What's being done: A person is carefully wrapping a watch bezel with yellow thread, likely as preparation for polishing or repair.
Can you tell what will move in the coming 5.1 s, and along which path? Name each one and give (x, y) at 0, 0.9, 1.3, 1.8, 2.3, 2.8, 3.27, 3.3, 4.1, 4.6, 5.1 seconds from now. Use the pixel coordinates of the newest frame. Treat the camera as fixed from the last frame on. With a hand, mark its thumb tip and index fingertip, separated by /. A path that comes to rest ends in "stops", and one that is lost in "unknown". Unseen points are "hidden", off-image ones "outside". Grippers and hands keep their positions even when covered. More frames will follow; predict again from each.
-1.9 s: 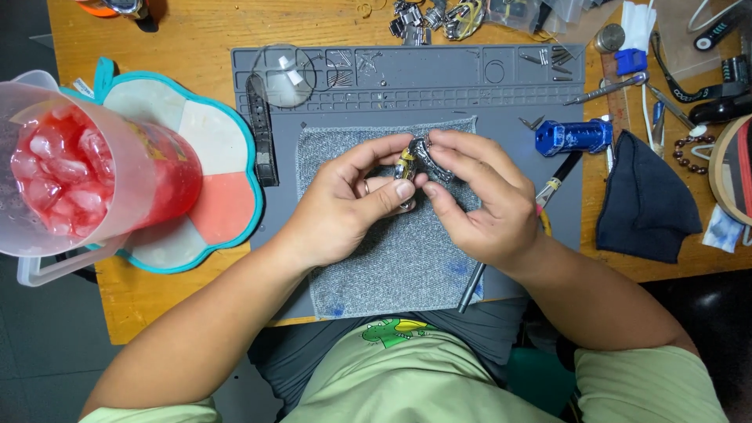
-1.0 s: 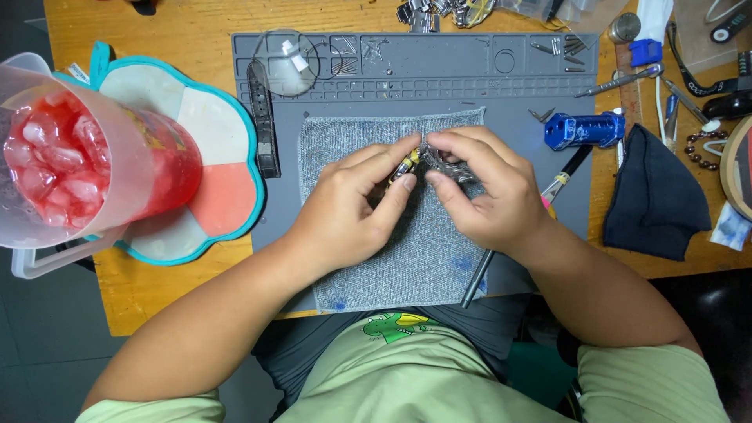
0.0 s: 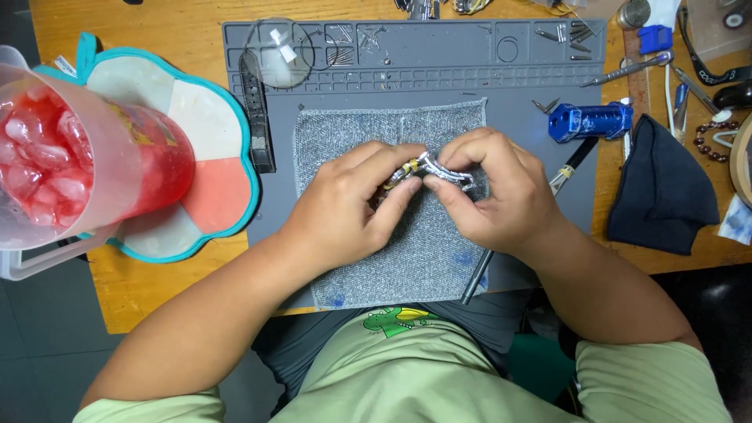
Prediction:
metal wristwatch bound with yellow bands: (427, 169) (427, 185) (432, 183) (427, 176) (433, 160) (423, 151) (428, 148) (426, 148) (396, 144) (413, 180) (431, 168)
left hand: (412, 182)/(426, 151) (416, 192)/(423, 178) (415, 193)/(423, 168) (413, 184)/(421, 148) (415, 188)/(428, 131) (407, 176)/(412, 122) (410, 177)/(413, 120) (410, 177)/(413, 119) (427, 190)/(397, 105) (409, 213)/(403, 104) (425, 206)/(416, 134)
right hand: (431, 173)/(446, 162) (428, 189)/(431, 171) (424, 187)/(431, 177) (428, 173)/(430, 166) (437, 158)/(445, 125) (431, 176)/(448, 115) (446, 166)/(449, 126) (443, 168)/(448, 126) (412, 219)/(424, 134) (416, 204)/(415, 148) (430, 190)/(444, 141)

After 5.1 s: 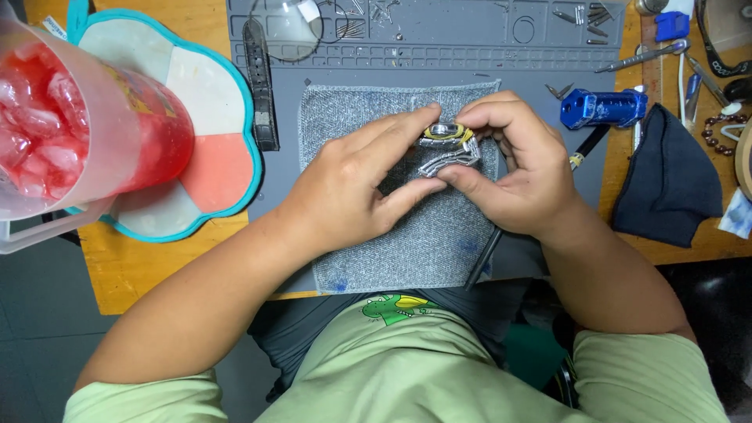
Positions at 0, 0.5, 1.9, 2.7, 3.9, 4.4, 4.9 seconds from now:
metal wristwatch bound with yellow bands: (448, 148) (448, 159) (441, 165) (448, 171) (444, 189) (428, 141) (404, 97)
left hand: (439, 188)/(435, 111) (427, 183)/(448, 124) (443, 189)/(448, 140) (436, 173)/(451, 147) (439, 197)/(452, 174) (426, 156)/(430, 126) (408, 121)/(397, 68)
right hand: (445, 172)/(462, 120) (438, 195)/(458, 129) (447, 212)/(454, 146) (440, 197)/(468, 150) unknown

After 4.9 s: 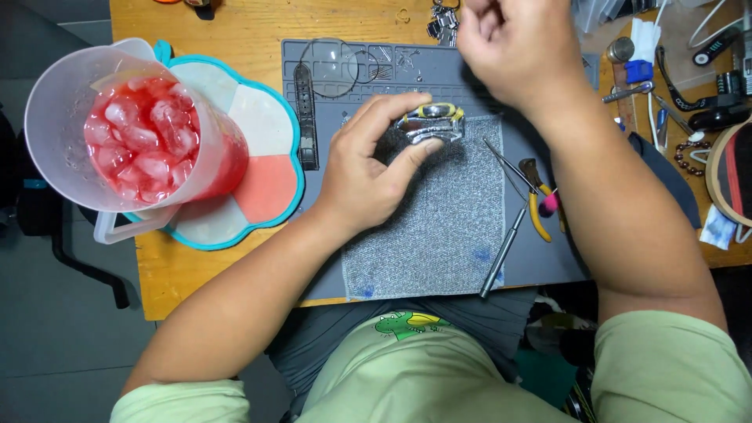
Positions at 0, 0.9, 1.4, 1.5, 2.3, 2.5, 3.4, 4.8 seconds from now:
metal wristwatch bound with yellow bands: (432, 122) (431, 113) (443, 124) (445, 131) (449, 134) (449, 140) (454, 177) (450, 175)
thin yellow rubber band: hidden (486, 147) (475, 135) (464, 153) (497, 130) (493, 129) (458, 181) (454, 176)
left hand: (435, 141)/(428, 101) (420, 132)/(416, 103) (443, 136)/(440, 103) (444, 141)/(442, 107) (448, 148)/(446, 111) (450, 157)/(448, 122) (450, 197)/(452, 176) (444, 183)/(451, 174)

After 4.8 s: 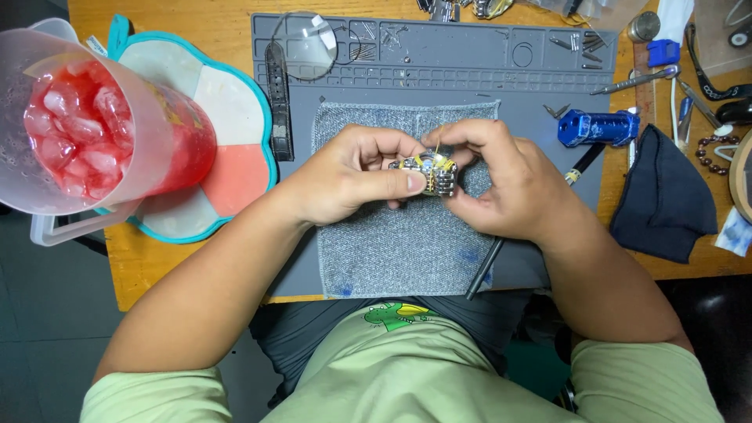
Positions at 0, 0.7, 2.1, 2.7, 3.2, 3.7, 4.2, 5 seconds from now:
metal wristwatch bound with yellow bands: (428, 174) (406, 131) (408, 138) (398, 134) (366, 141) (356, 109) (360, 94) (418, 180)
thin yellow rubber band: (431, 175) (430, 184) (434, 167) (414, 173) (425, 179) (431, 134) (421, 140) (458, 159)
left hand: (419, 184)/(430, 173) (387, 126)/(406, 147) (383, 133)/(429, 130) (380, 116)/(418, 119) (349, 115)/(404, 131) (328, 97)/(373, 102) (330, 84)/(368, 76) (418, 183)/(432, 178)
right hand: (441, 180)/(440, 134) (442, 259)/(464, 228) (435, 194)/(461, 195) (417, 208)/(429, 198) (453, 225)/(478, 214) (579, 147)/(545, 163) (511, 120)/(525, 153) (565, 128)/(476, 94)

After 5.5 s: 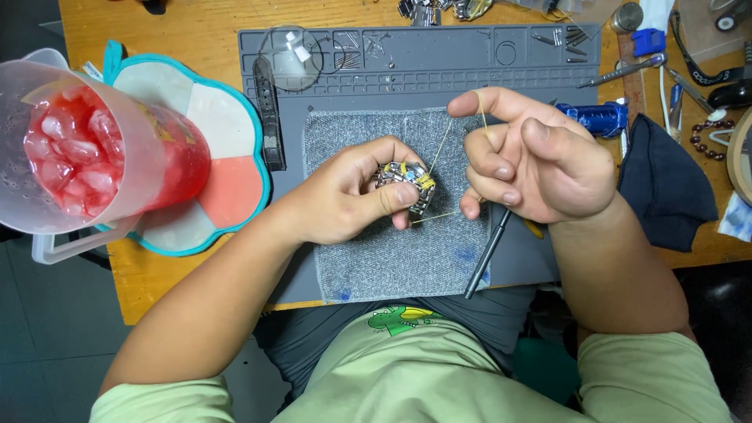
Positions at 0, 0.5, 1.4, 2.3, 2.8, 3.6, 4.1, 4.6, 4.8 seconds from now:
metal wristwatch bound with yellow bands: (405, 186) (400, 160) (414, 167) (398, 152) (380, 137) (395, 159) (410, 182) (393, 157) (389, 155)
thin yellow rubber band: (439, 162) (416, 209) (407, 182) (405, 175) (404, 163) (424, 186) (432, 188) (408, 160) (404, 157)
left hand: (416, 193)/(420, 180) (419, 165)/(407, 154) (401, 152)/(418, 159) (392, 163)/(410, 141) (359, 142)/(393, 124) (380, 168)/(414, 150) (404, 191)/(416, 176) (399, 165)/(395, 136) (391, 165)/(391, 134)
right hand: (524, 132)/(453, 108) (412, 262)/(392, 209) (408, 227)/(401, 209) (415, 219)/(411, 205) (445, 171)/(451, 199) (434, 163)/(446, 185) (473, 160)/(432, 166) (431, 197)/(414, 164) (418, 190)/(408, 168)

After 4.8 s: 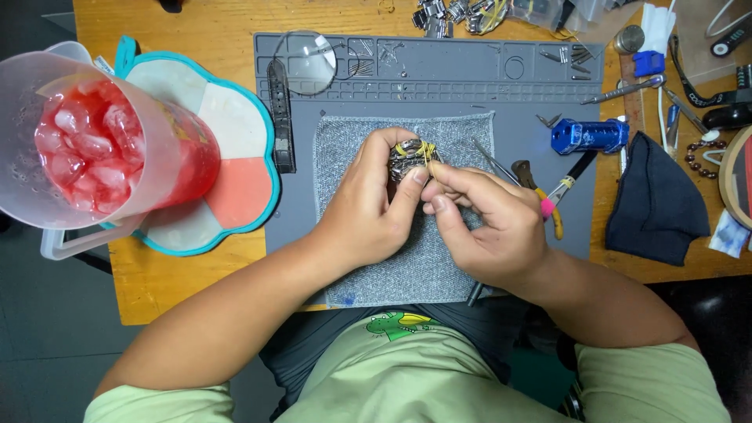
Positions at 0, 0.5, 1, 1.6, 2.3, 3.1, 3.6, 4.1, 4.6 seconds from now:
metal wristwatch bound with yellow bands: (411, 160) (413, 157) (413, 157) (413, 156) (426, 188) (409, 140) (378, 105) (380, 105) (345, 83)
thin yellow rubber band: (427, 162) (422, 162) (421, 168) (424, 169) (450, 177) (413, 172) (394, 177) (405, 161) (377, 132)
left hand: (413, 169)/(413, 140) (410, 166)/(412, 137) (408, 162)/(417, 139) (407, 165)/(416, 130) (424, 200)/(442, 168) (391, 140)/(414, 123) (364, 107)/(377, 96) (363, 102)/(380, 89) (323, 80)/(344, 70)
right hand: (439, 195)/(430, 173) (436, 192)/(445, 227) (431, 199)/(436, 231) (432, 212)/(441, 237) (460, 183)/(453, 175) (428, 207)/(424, 205) (398, 263)/(410, 242) (407, 252)/(437, 223) (410, 221)/(425, 217)

